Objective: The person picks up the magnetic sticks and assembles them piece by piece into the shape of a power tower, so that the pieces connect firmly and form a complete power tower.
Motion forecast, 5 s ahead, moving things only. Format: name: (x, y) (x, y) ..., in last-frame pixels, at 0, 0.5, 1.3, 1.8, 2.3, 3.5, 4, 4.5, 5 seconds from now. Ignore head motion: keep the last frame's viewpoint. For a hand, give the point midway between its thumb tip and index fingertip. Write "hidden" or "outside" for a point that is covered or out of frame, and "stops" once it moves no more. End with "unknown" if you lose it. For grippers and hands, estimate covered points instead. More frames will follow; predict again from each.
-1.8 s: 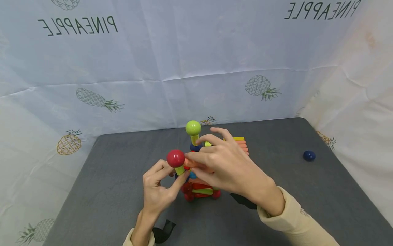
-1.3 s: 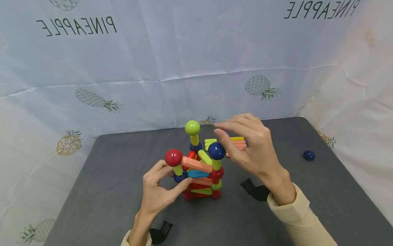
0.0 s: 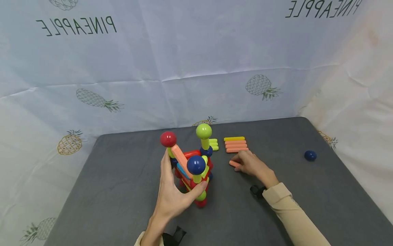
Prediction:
colorful magnetic tower: (192, 171) (203, 173) (203, 171) (203, 172) (203, 173) (191, 167) (195, 168) (208, 170) (208, 172)
orange magnetic stick: (182, 160) (192, 149) (195, 143) (197, 140) (197, 140) (189, 141) (194, 144) (210, 150) (216, 145)
orange magnetic stick: (236, 165) (236, 145) (196, 142) (200, 158) (201, 158) (185, 158) (183, 154) (196, 149) (198, 144)
orange magnetic stick: (236, 150) hidden hidden hidden hidden (232, 150) (235, 161) (234, 128) (205, 144)
left hand: (187, 164) (193, 175) (187, 166) (187, 165) (189, 167) (187, 164) (189, 164) (195, 172) (192, 165)
right hand: (232, 168) (232, 148) (189, 145) (195, 163) (194, 164) (232, 156) (233, 162) (232, 131) (202, 148)

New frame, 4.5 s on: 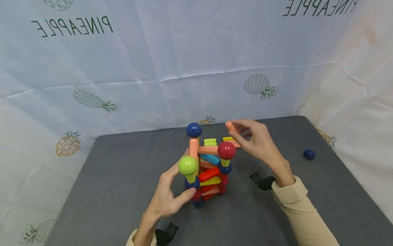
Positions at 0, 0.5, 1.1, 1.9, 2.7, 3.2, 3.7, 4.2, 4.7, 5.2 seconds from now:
colorful magnetic tower: (206, 171) (205, 172) (204, 173) (204, 170) (171, 168) stops
orange magnetic stick: (208, 150) (213, 145) (212, 146) (209, 146) (173, 145) (172, 145) (171, 145) (172, 145) hidden hidden
orange magnetic stick: (193, 149) (195, 145) (198, 140) (196, 142) (161, 143) (159, 143) (159, 143) (160, 143) (160, 139) (160, 139)
orange magnetic stick: (232, 128) (201, 144) (205, 158) (204, 161) (168, 160) (167, 160) (166, 160) (168, 160) hidden hidden
short lime magnetic stick: hidden hidden hidden hidden (211, 148) (212, 157) (219, 152) (200, 125) (161, 152) (158, 152)
left hand: (193, 173) (189, 166) (188, 166) (193, 171) (160, 170) stops
right hand: (230, 131) (198, 148) (198, 162) (223, 122) (210, 150) (211, 158) (216, 155) (195, 129) (154, 159) (154, 159)

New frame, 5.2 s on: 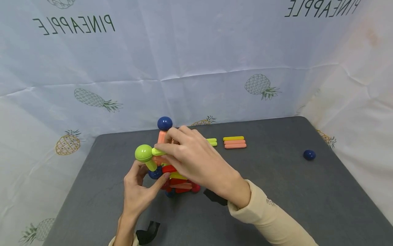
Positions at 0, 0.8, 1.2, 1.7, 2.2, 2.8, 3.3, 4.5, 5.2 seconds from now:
colorful magnetic tower: (170, 169) (162, 164) (162, 164) (161, 165) (172, 169) (178, 170) (177, 172) (167, 167) (166, 167)
orange magnetic stick: hidden hidden hidden hidden (175, 162) (176, 166) (169, 166) (162, 165) (161, 165)
orange magnetic stick: (161, 139) (157, 139) (157, 139) (158, 139) (168, 147) (180, 149) hidden hidden hidden
orange magnetic stick: hidden (157, 161) (157, 161) (155, 162) (160, 156) (165, 150) hidden (161, 143) (162, 143)
short lime magnetic stick: (160, 152) (151, 149) (151, 149) (150, 150) (152, 152) (159, 144) (159, 142) (153, 138) (153, 138)
short lime magnetic stick: (213, 144) (213, 144) (209, 144) (208, 149) (210, 158) (193, 123) (167, 155) (156, 155) (154, 154)
short lime magnetic stick: (212, 140) (212, 140) (212, 140) (212, 140) (212, 140) (212, 140) (212, 140) (212, 140) (207, 147)
left hand: (161, 167) (137, 159) (157, 161) (157, 161) (161, 167) (169, 172) (169, 173) (142, 164) (162, 162)
right hand: (157, 158) (204, 130) (208, 147) (207, 152) (207, 158) (187, 127) (162, 162) (200, 128) (205, 148)

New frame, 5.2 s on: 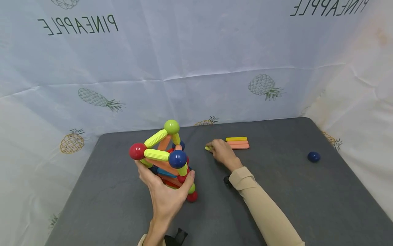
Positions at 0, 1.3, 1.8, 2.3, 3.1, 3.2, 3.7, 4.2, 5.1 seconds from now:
colorful magnetic tower: (168, 167) (186, 172) (186, 171) (188, 168) (197, 167) (197, 167) stops
orange magnetic stick: hidden hidden hidden (188, 164) (196, 166) (197, 166) (200, 163) stops
short lime magnetic stick: (155, 139) (186, 136) (187, 134) (190, 135) (203, 138) (203, 138) (207, 135) stops
short lime magnetic stick: (157, 154) (169, 144) (169, 141) (170, 142) (182, 140) (182, 140) (187, 137) stops
short lime magnetic stick: (209, 148) (185, 161) (183, 154) (185, 153) (193, 156) (194, 156) (198, 152) stops
orange magnetic stick: (239, 146) (239, 146) (239, 146) (239, 146) (232, 148) (233, 151) (219, 111) (192, 112) (193, 112)
left hand: (164, 163) (178, 176) (178, 173) (180, 172) (193, 171) (195, 170) (199, 167) stops
right hand: (208, 149) (185, 165) (176, 164) (201, 135) (233, 149) (232, 150) (218, 115) (191, 113) (233, 148)

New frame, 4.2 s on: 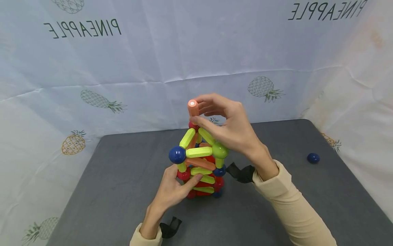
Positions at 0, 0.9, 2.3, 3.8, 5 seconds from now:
colorful magnetic tower: (200, 165) (200, 165) (201, 165) (202, 152) (206, 151)
short lime magnetic stick: (207, 136) (208, 137) hidden (196, 125) hidden
short lime magnetic stick: (187, 138) (187, 138) (188, 139) (199, 140) (205, 141)
short lime magnetic stick: (199, 152) (199, 153) (201, 152) (213, 128) hidden
orange magnetic stick: (233, 145) (233, 146) (206, 121) (205, 105) (201, 98)
yellow magnetic stick: (233, 140) (233, 140) (233, 140) (234, 115) (211, 113)
left hand: (199, 169) (199, 168) (200, 170) (198, 150) (195, 110)
right hand: (192, 113) (234, 149) (204, 126) (233, 113) (210, 117)

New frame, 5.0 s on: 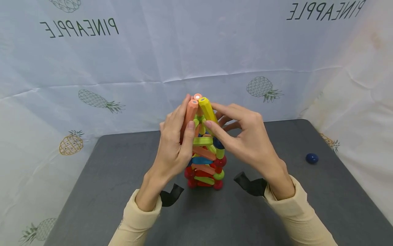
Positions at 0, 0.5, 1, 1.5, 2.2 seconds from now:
dark blue magnetic ball: (312, 159) (312, 159) (311, 157) (296, 146) (233, 91)
left hand: (192, 110) (188, 139) (189, 142) stops
right hand: (207, 117) (288, 118) (311, 157) (296, 145) (231, 93)

